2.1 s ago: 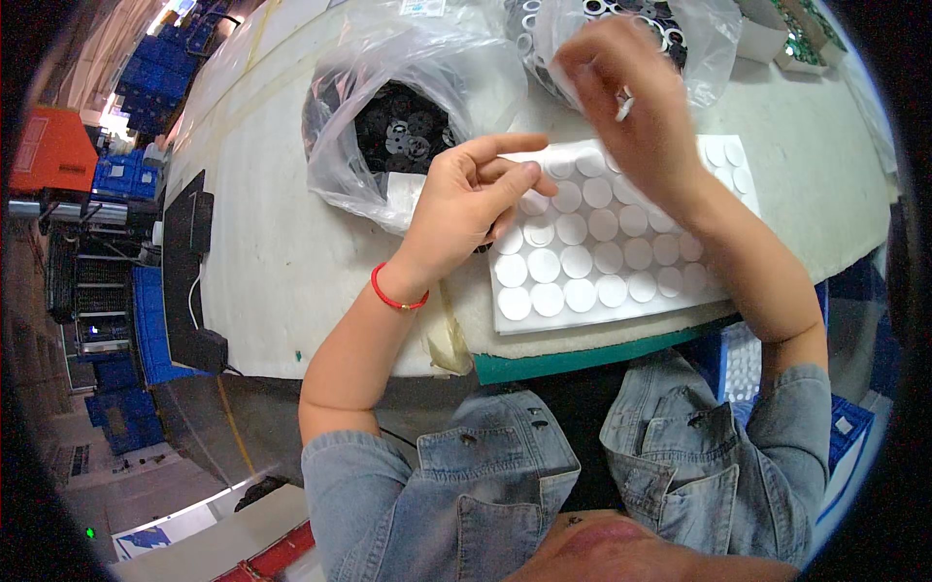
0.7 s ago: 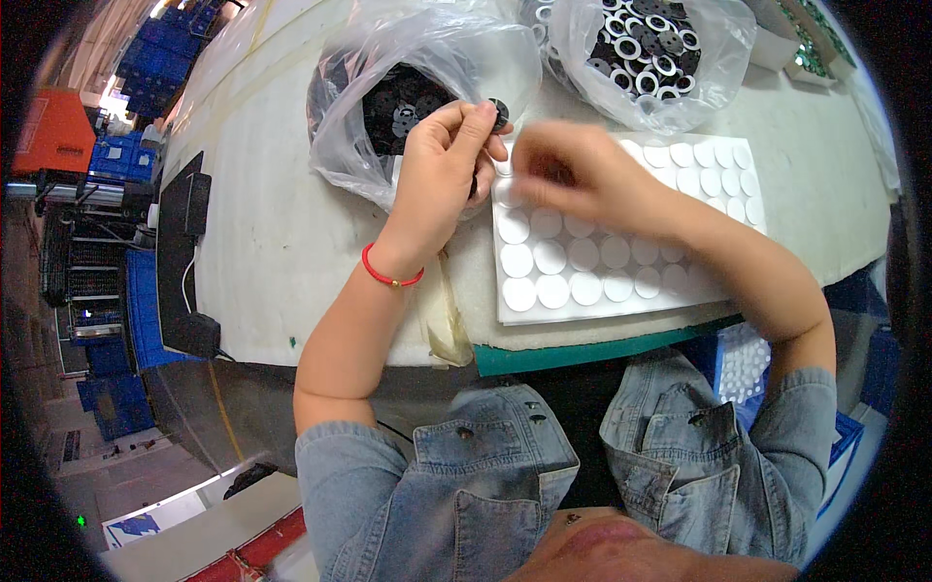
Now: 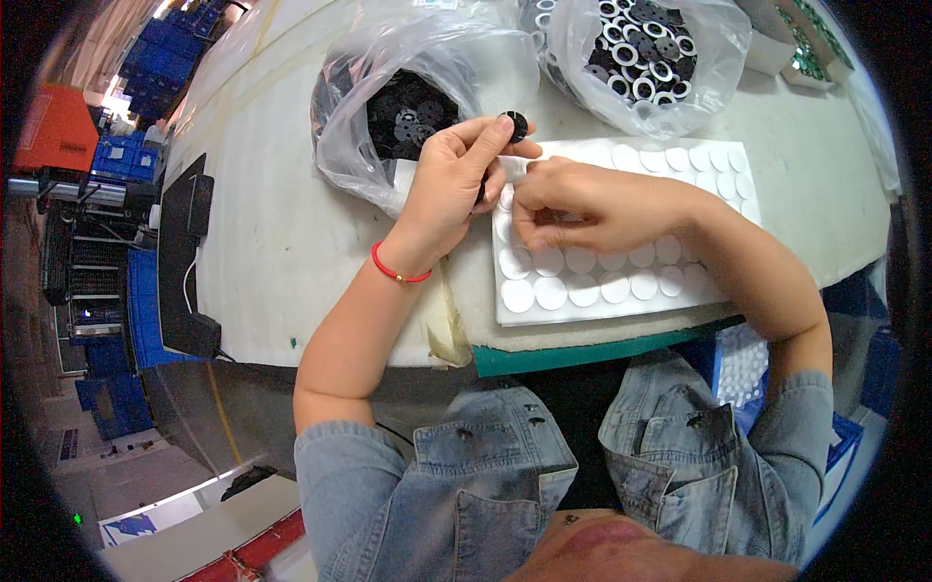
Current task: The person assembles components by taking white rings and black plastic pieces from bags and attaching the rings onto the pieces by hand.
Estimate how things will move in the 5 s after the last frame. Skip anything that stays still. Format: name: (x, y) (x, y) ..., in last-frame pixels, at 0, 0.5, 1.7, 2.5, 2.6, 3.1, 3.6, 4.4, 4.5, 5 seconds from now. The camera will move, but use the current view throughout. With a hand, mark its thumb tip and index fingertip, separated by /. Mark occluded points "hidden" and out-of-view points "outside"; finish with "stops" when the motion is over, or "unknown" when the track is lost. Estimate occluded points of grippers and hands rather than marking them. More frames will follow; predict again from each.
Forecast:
black plastic disc: (514, 127) (543, 140) (527, 139) hidden hidden hidden hidden hidden hidden hidden
black plastic disc: hidden hidden hidden hidden hidden hidden (507, 123) (529, 140) (533, 145) (539, 153)
white adhesive ring: hidden hidden hidden hidden hidden hidden hidden (571, 227) (556, 177) (539, 154)
handful of black discs: (481, 192) (497, 210) hidden (492, 200) (494, 201) (499, 211) hidden hidden hidden (496, 203)
left hand: (502, 114)/(528, 132) (532, 138)/(553, 149) (532, 151)/(546, 145) (487, 103)/(539, 131) (471, 96)/(531, 122) (441, 107)/(530, 119) (506, 119)/(534, 129) (527, 142)/(544, 140) (531, 149)/(548, 145) (527, 139)/(557, 153)
right hand: (532, 244)/(539, 234) (547, 121)/(554, 114) (546, 142)/(554, 134) (589, 80)/(584, 47) (530, 179)/(522, 133) (519, 212)/(518, 180) (577, 181)/(580, 176) (573, 201)/(573, 196) (562, 160)/(568, 161) (549, 137)/(561, 128)

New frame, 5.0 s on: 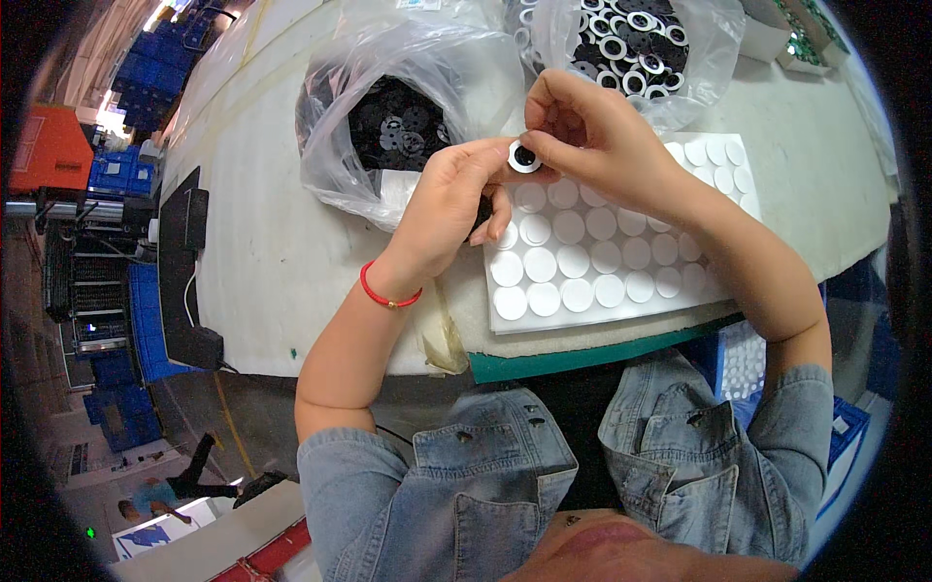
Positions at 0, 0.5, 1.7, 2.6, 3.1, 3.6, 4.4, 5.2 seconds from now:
black plastic disc: hidden hidden hidden (524, 171) (501, 148) (489, 138) (506, 137) (532, 159)
handful of black discs: (484, 210) hidden (481, 205) (516, 206) (468, 177) (471, 171) (482, 184) (494, 194)
left hand: (511, 143)/(544, 155) (519, 161)/(544, 157) (470, 111)/(516, 121) (485, 131)/(530, 147) (481, 118)/(508, 138) (472, 115)/(503, 120) (500, 131)/(524, 124) (506, 133)/(544, 158)
right hand: (534, 140)/(546, 129) (540, 136)/(547, 128) (594, 51)/(593, 23) (528, 188)/(534, 160) (530, 167)/(517, 143) (549, 259)/(544, 246) (549, 258)/(546, 244) (538, 144)/(548, 139)

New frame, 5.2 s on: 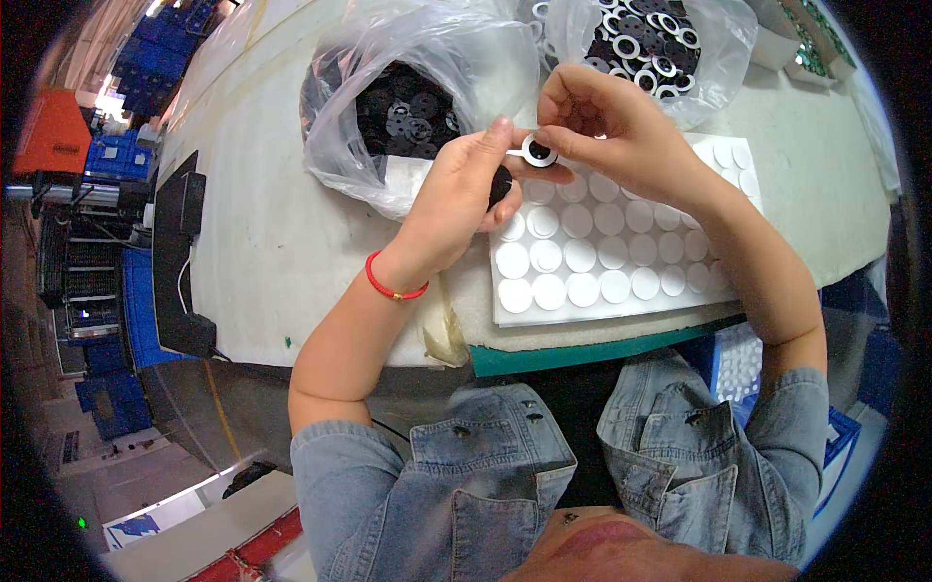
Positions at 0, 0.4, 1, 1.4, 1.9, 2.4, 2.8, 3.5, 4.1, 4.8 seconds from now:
black plastic disc: (539, 151) (540, 150) (526, 140) (600, 40) hidden hidden hidden hidden hidden hidden
white adhesive ring: (539, 150) (540, 150) (526, 140) (600, 40) hidden hidden hidden hidden hidden hidden
black plastic disc: hidden hidden hidden hidden (471, 122) (483, 124) (489, 136) (569, 167) (576, 176) (561, 191)
white adhesive ring: hidden hidden hidden hidden hidden hidden hidden (601, 202) (576, 176) (561, 191)
handful of black discs: (499, 185) (486, 170) (485, 168) (485, 169) (457, 171) (459, 169) hidden hidden hidden hidden
left hand: (513, 124)/(550, 151) (534, 156)/(556, 152) (533, 158)/(536, 142) (533, 150)/(546, 142) (477, 120)/(502, 107) (478, 124)/(509, 121) (484, 135)/(509, 115) (568, 170)/(589, 164) (572, 184)/(587, 159) (569, 208)/(576, 175)
right hand: (546, 136)/(556, 132) (546, 134)/(555, 125) (545, 156)/(555, 144) (597, 63)/(597, 31) (559, 120)/(549, 112) (572, 154)/(571, 144) (590, 185)/(585, 173) (607, 181)/(617, 177) (580, 167)/(590, 155) (579, 207)/(588, 191)

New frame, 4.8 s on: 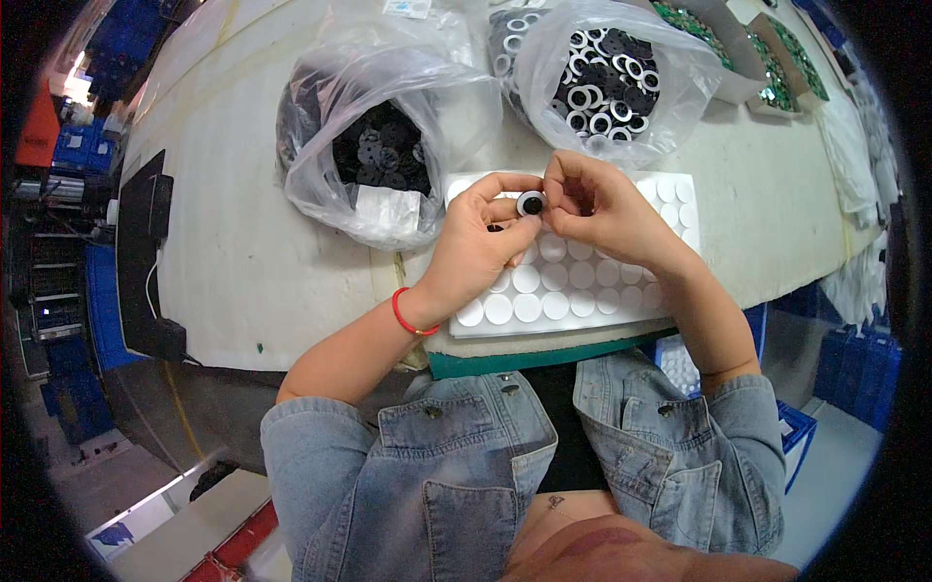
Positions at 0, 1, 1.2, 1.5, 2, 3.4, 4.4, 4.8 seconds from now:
black plastic disc: (495, 228) (497, 232) (500, 234) (523, 194) (486, 171) (528, 205) (519, 201) (535, 190)
left hand: (539, 221)/(545, 192) (467, 154)/(534, 171) (469, 157)/(540, 176) (508, 182)/(551, 190) (484, 169)/(509, 158) (516, 202)/(538, 190) (524, 214)/(535, 180) (529, 214)/(530, 173)
right hand: (549, 220)/(558, 205) (532, 230)/(524, 204) (520, 254)/(516, 224) (555, 219)/(540, 187) (556, 179)/(559, 171) (534, 192)/(542, 183) (535, 210)/(548, 198) (547, 187)/(544, 165)

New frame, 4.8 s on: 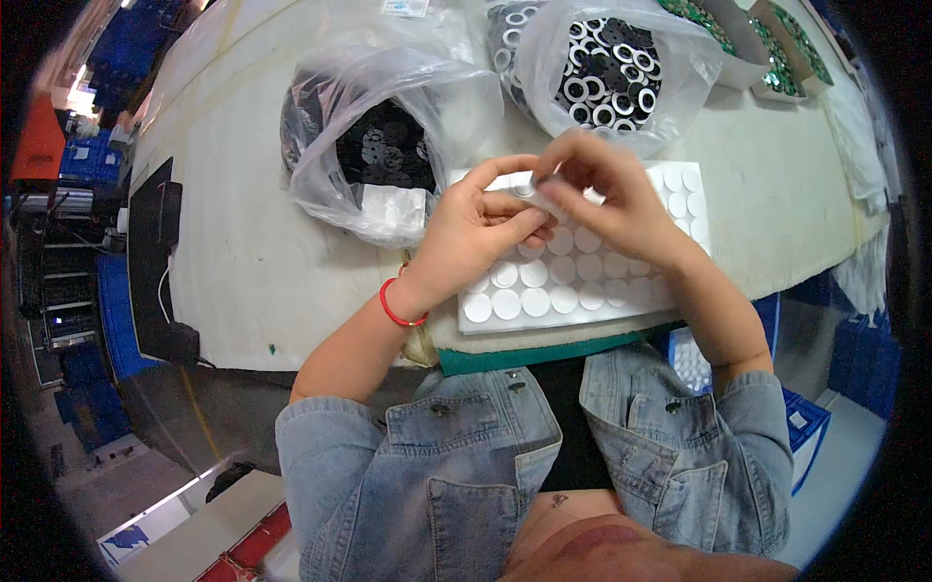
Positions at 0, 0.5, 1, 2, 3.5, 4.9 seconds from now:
left hand: (537, 213)/(538, 168) (414, 135)/(385, 108) (423, 117)/(400, 102) (521, 141)/(532, 186) (527, 163)/(549, 178) (541, 173)/(559, 187)
right hand: (555, 186)/(551, 162) (576, 148)/(569, 127) (552, 198)/(537, 186) (550, 171)/(562, 187) (580, 184)/(585, 177) (555, 158)/(566, 151)

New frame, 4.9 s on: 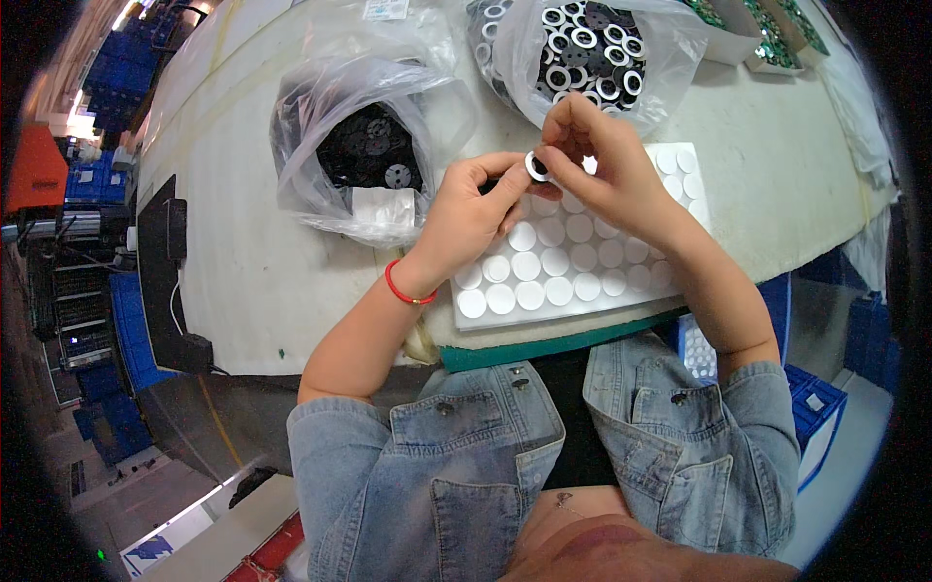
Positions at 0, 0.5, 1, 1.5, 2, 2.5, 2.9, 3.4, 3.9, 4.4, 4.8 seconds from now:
left hand: (530, 166)/(551, 178) (526, 173)/(542, 180) (528, 179)/(535, 174) (521, 150)/(541, 160) (479, 125)/(534, 151) (516, 147)/(541, 153) (504, 136)/(530, 135) (510, 137)/(533, 149) (530, 163)/(543, 156) (524, 167)/(542, 163) (518, 160)/(541, 159)
right hand: (543, 150)/(554, 142) (544, 156)/(550, 146) (538, 175)/(549, 161) (593, 92)/(614, 49) (516, 211)/(514, 185) (532, 165)/(535, 159) (581, 190)/(576, 178) (591, 205)/(591, 190) (551, 160)/(560, 155) (538, 159)/(551, 155) (541, 150)/(553, 146)

